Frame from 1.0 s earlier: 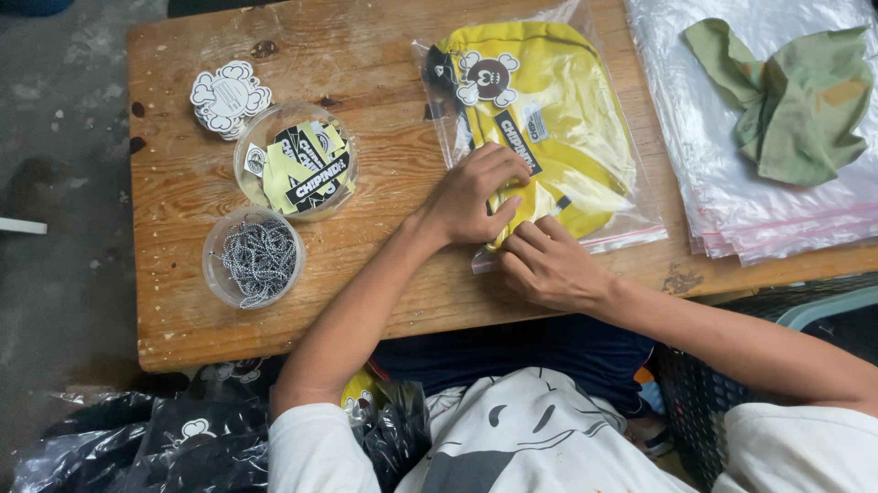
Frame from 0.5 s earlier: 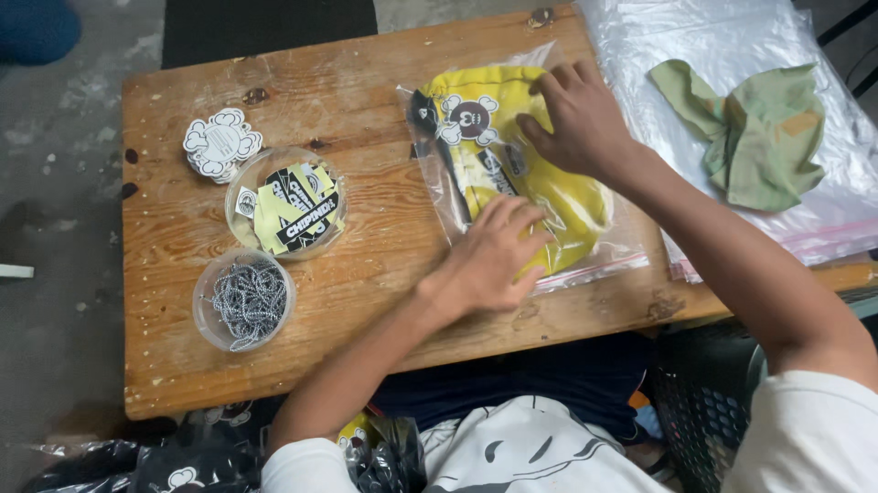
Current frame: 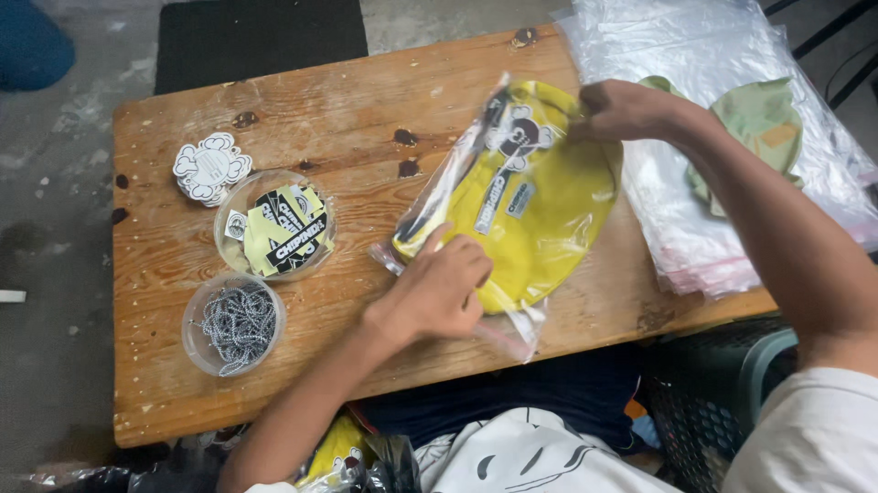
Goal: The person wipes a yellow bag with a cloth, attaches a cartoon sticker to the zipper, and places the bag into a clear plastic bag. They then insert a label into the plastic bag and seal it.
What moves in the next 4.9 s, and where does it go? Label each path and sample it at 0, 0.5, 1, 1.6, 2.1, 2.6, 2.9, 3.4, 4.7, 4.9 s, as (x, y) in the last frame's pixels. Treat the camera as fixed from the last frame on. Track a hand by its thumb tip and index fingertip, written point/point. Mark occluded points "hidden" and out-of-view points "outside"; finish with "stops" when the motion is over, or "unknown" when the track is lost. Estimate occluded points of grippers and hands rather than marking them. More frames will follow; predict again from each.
yellow bag in clear zip plastic bag: (516, 196) (570, 226) (507, 248) (512, 245) (513, 251) (517, 252) (512, 252) stops
left hand: (468, 297)/(473, 291) (549, 271)/(563, 238) (485, 246)/(499, 216) (496, 238)/(499, 185) (487, 243)/(494, 191) (490, 245)/(493, 193) (501, 261)/(502, 199) (505, 294)/(494, 281) (509, 291)/(503, 275) (509, 290)/(503, 275)
right hand: (568, 133)/(581, 128) (636, 215)/(642, 194) (494, 278)/(503, 201) (468, 303)/(500, 203) (466, 311)/(499, 221) (481, 333)/(476, 271) (513, 240)/(513, 218) (414, 202)/(420, 205) (423, 218)/(429, 212) (421, 206)/(426, 203)

